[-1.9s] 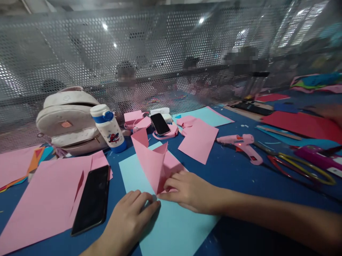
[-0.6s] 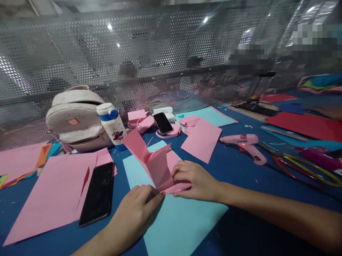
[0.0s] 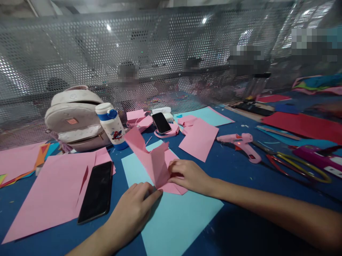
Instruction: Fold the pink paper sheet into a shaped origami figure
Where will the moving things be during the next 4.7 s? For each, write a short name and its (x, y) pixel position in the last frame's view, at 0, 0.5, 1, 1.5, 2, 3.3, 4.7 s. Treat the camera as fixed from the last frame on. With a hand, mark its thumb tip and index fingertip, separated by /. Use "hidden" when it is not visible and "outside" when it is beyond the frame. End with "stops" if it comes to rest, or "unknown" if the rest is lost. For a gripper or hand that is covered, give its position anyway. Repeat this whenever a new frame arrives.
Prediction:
creased pink origami paper: (158, 167) (158, 166) (164, 156) (170, 154) (175, 153) (169, 152) (160, 161)
left hand: (145, 199)/(163, 191) (150, 194)/(161, 189) (161, 179)/(159, 184) (161, 171)/(163, 172) (163, 167)/(163, 171) (160, 172)/(161, 174) (153, 167)/(163, 155)
right hand: (169, 180)/(169, 179) (169, 180)/(166, 181) (172, 178)/(170, 180) (173, 167)/(179, 176) (173, 173)/(177, 175) (174, 193)/(166, 173) (178, 175)/(172, 177)

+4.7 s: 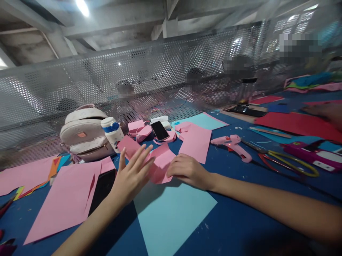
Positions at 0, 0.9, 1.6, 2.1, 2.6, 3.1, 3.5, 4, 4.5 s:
creased pink origami paper: (155, 164) (150, 175) (150, 178) (148, 177) (149, 166) (150, 165) (151, 158) (155, 154) (157, 156)
left hand: (148, 169)/(157, 158) (147, 179)/(150, 183) (151, 182)/(154, 175) (149, 180)/(159, 170) (154, 179)/(160, 175) (151, 183)/(147, 191) (153, 173)/(155, 181) (155, 171)/(157, 181) (158, 173)/(162, 180)
right hand: (171, 175)/(167, 177) (168, 170)/(166, 166) (167, 190)/(160, 189) (165, 185)/(158, 179) (161, 178)/(162, 180) (154, 169)/(159, 172) (153, 163)/(159, 167) (153, 168)/(161, 169) (151, 168)/(165, 170)

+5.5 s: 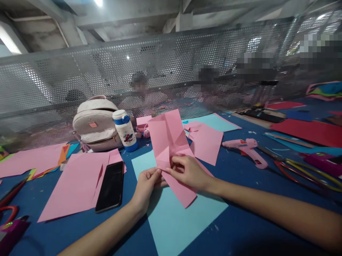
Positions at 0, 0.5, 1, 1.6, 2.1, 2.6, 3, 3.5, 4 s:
creased pink origami paper: (171, 153) (183, 158) (186, 163) (182, 155) (177, 150) (167, 157) (168, 159) (172, 159) (166, 155)
left hand: (166, 167)/(170, 173) (165, 168)/(171, 169) (167, 171)/(173, 169) (167, 172)/(173, 168) (171, 176)/(174, 166) (161, 178)/(151, 153) (165, 183)/(154, 154) (162, 179)/(157, 155) (157, 176)/(172, 172)
right hand: (165, 169)/(175, 172) (165, 170)/(175, 181) unknown

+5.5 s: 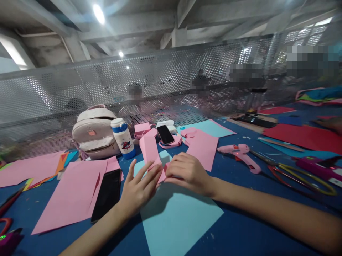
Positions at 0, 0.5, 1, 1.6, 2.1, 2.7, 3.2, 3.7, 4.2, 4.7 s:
creased pink origami paper: (154, 158) (155, 159) (158, 163) (159, 163) (158, 166) (154, 176) (156, 178) (154, 179) (159, 182) (158, 179)
left hand: (159, 180)/(164, 171) (159, 180)/(165, 175) (148, 177)/(142, 157) (149, 175)/(152, 165) (146, 173)/(146, 161) (144, 171)/(139, 160) (141, 171)/(137, 159) (140, 172)/(135, 158) (150, 182)/(159, 177) (148, 180)/(160, 173)
right hand: (164, 179)/(168, 177) (165, 179)/(164, 180) (169, 179)/(168, 181) (177, 166)/(168, 161) (170, 159)/(168, 168) (165, 189)/(160, 195) (171, 167)/(169, 166) (171, 177)/(162, 175) (171, 178)/(165, 177) (169, 184)/(162, 182)

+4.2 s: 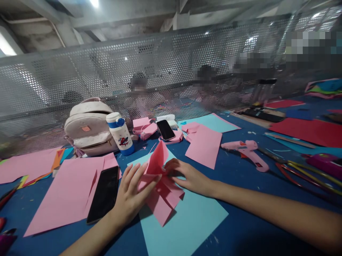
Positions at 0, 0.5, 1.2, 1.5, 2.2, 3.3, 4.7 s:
creased pink origami paper: (159, 182) (158, 179) (151, 173) (151, 171) (149, 170) (147, 166) (155, 167)
left hand: (149, 182)/(159, 178) (147, 179)/(160, 173) (148, 180)/(153, 177) (148, 183)/(154, 179) (149, 186)/(159, 179) (153, 199)/(158, 174) (152, 198)/(164, 181)
right hand: (172, 178)/(165, 176) (169, 184)/(162, 181) (170, 181)/(162, 180) (170, 182)/(161, 180) (173, 205)/(166, 185) (170, 193)/(162, 191) (173, 170)/(173, 169)

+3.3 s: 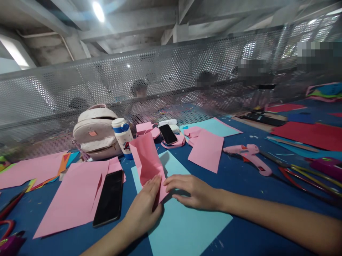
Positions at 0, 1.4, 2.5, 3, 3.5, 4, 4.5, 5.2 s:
creased pink origami paper: (151, 169) (159, 171) (160, 179) (159, 178) (161, 177) (161, 166) stops
left hand: (157, 203)/(162, 177) (157, 200)/(168, 184) (162, 207)/(182, 199) (159, 204)/(180, 198) (159, 204)/(180, 197) (158, 217)/(181, 213) (153, 206)/(172, 190) (155, 197)/(171, 184)
right hand: (174, 197)/(166, 194) (177, 173)/(176, 173) (178, 182)/(176, 185) (176, 190)/(176, 190) (176, 187)/(177, 191) (178, 176)/(178, 178) (179, 175)/(178, 176) (178, 163)/(176, 163)

